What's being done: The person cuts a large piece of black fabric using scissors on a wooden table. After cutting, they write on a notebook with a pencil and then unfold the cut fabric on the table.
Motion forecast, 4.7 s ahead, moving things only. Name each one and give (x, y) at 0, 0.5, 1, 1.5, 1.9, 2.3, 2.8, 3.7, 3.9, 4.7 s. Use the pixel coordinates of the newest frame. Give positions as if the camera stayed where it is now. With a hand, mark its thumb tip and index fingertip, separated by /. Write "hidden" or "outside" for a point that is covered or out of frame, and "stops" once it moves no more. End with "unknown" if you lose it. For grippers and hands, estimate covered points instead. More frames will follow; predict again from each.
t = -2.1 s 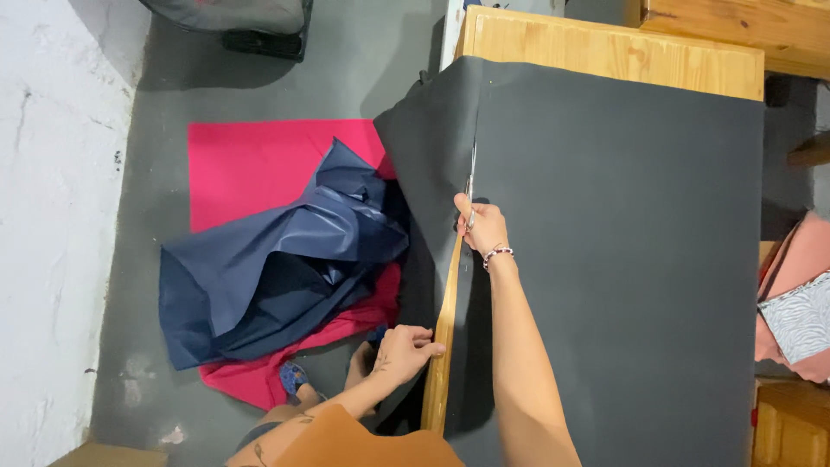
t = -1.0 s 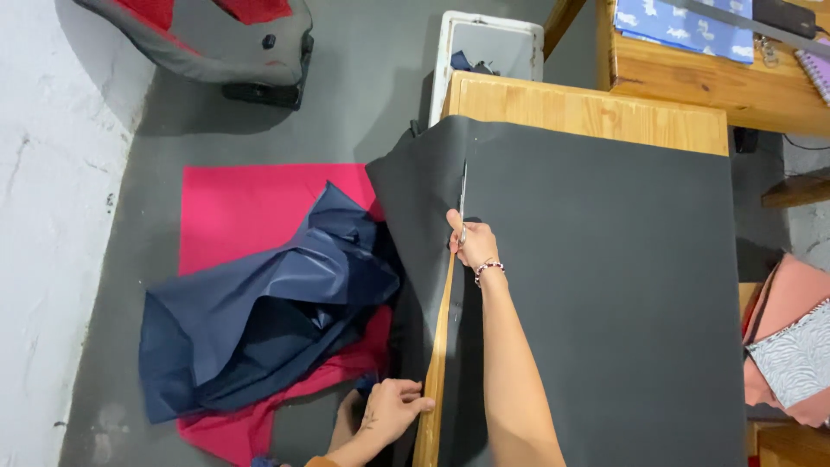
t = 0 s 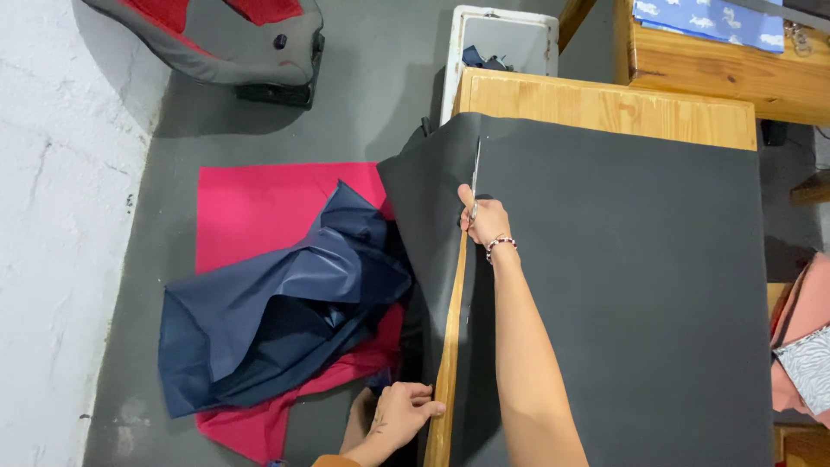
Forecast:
metal scissors: (475, 185) (475, 173) (477, 162) (514, 165) (547, 312) (541, 353) (548, 345) stops
large black fabric piece: (424, 223) (424, 221) (424, 223) (402, 257) (388, 287) (386, 321) (288, 327) (325, 287) stops
left hand: (443, 407)/(431, 390) (442, 406)/(435, 392) (442, 406)/(432, 391) (444, 405)/(425, 408) (428, 378)/(423, 388) (339, 332)/(343, 334) (163, 251)/(178, 241) outside outside outside
right hand: (458, 184)/(466, 227) (457, 170)/(465, 213) (458, 159)/(468, 200) (491, 165)/(487, 200) (528, 344)/(539, 345) (517, 404)/(527, 395) outside outside outside outside

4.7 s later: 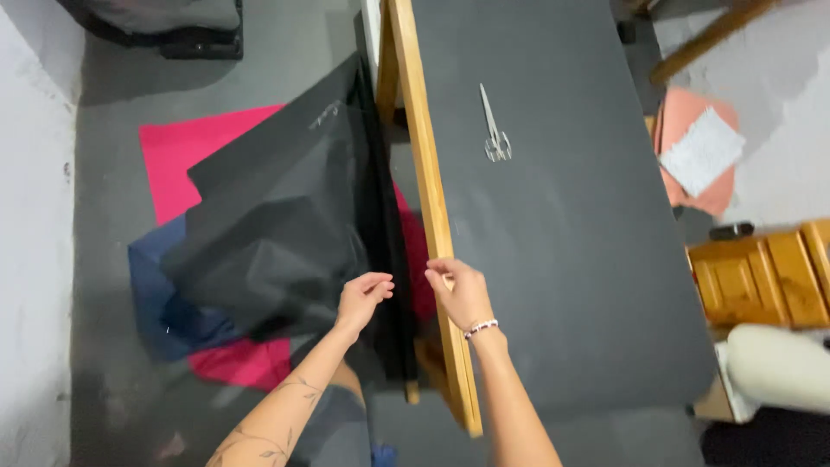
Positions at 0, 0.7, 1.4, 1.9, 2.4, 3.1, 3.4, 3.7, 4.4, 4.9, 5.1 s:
white thread: (326, 115) (326, 115) (325, 114) (320, 43) (311, 16) outside outside hidden hidden hidden hidden
left hand: (388, 286)/(391, 278) (348, 124)/(352, 127) (343, 115)/(344, 119) (330, 21)/(335, 9) outside outside (277, 131)/(283, 127) (308, 162)/(316, 162) (532, 438)/(535, 421) (569, 369)/(556, 332) (579, 355)/(566, 321)
right hand: (428, 272)/(428, 267) (399, 34)/(400, 2) (410, 51)/(416, 21) (397, 33)/(399, 5) (375, 3)/outside outside outside (382, 32)/(379, 29) (586, 407)/(578, 396) (619, 388)/(617, 378) (670, 340)/(670, 327)

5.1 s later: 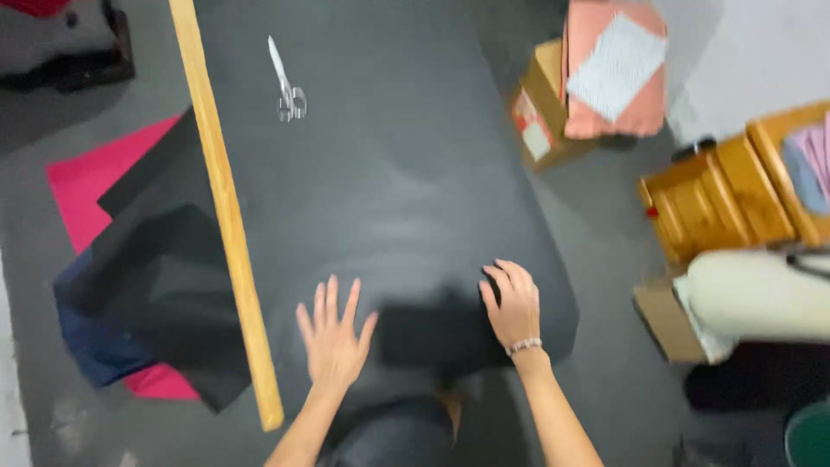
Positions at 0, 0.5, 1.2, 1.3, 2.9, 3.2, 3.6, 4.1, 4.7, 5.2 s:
metal scissors: (284, 84) (284, 84) (284, 84) (284, 84) outside outside outside outside stops
left hand: (374, 318)/(355, 283) (372, 306)/(359, 276) (522, 217)/(496, 207) (520, 217)/(492, 208) unknown
right hand: (485, 284)/(486, 270) (468, 235)/(469, 199) (572, 161)/(559, 160) (558, 158)/(546, 158) outside outside outside outside outside outside

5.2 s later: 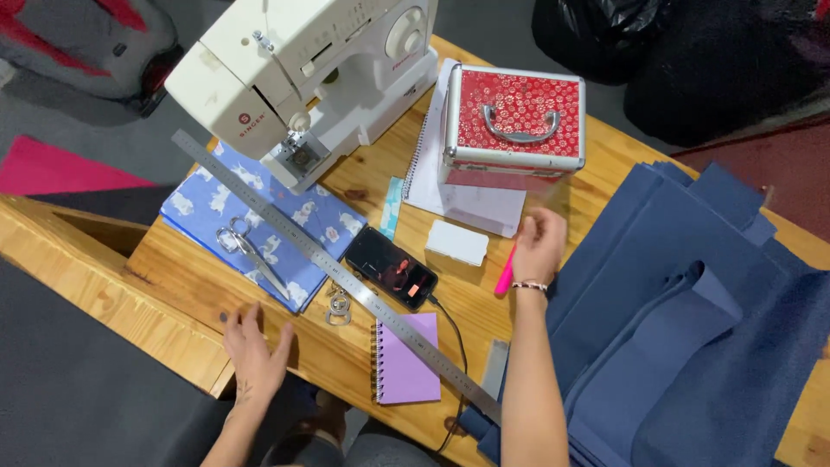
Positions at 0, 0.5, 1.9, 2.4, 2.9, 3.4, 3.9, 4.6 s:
orange pencil: (550, 201) (590, 210) (530, 181) (508, 188) (508, 186) (515, 188) (528, 193) (524, 193)
left hand: (288, 326)/(256, 304) (278, 305)/(253, 293) stops
right hand: (532, 220)/(532, 213) (555, 205)/(549, 206) (502, 176)/(504, 177) (487, 183)/(483, 181) (487, 183)/(484, 182) (495, 188)/(492, 183) (504, 185)/(505, 185) (501, 185)/(499, 187)

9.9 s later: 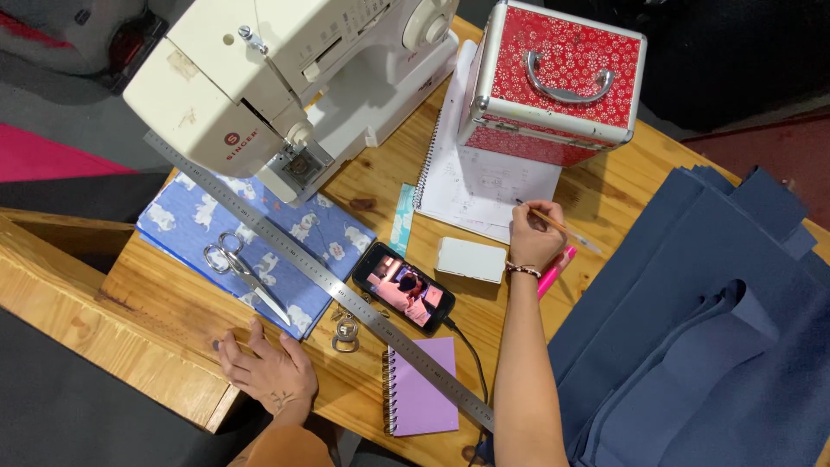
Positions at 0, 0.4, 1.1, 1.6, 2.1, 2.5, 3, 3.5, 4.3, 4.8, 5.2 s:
orange pencil: (559, 226) (559, 229) (570, 228) (554, 226) (559, 228) (577, 233) (587, 301) (618, 359) (519, 309) stops
left hand: (279, 337)/(254, 324) (279, 336)/(256, 327) (280, 334)/(257, 320) (283, 336)/(257, 323) (281, 334)/(258, 327) (280, 335)/(256, 323) (284, 335)/(253, 324) (268, 344)/(247, 331) (283, 391)/(264, 345) (304, 378)/(271, 336) (300, 384)/(269, 347)
right hand: (526, 207)/(526, 208) (531, 209)/(531, 207) (533, 210)/(534, 212) (523, 207)/(522, 206) (530, 211)/(530, 210) (539, 215)/(539, 218) (554, 272)/(558, 265) (575, 368)/(591, 356) (542, 356)/(561, 343) (545, 393)/(587, 357) (545, 391)/(585, 357)

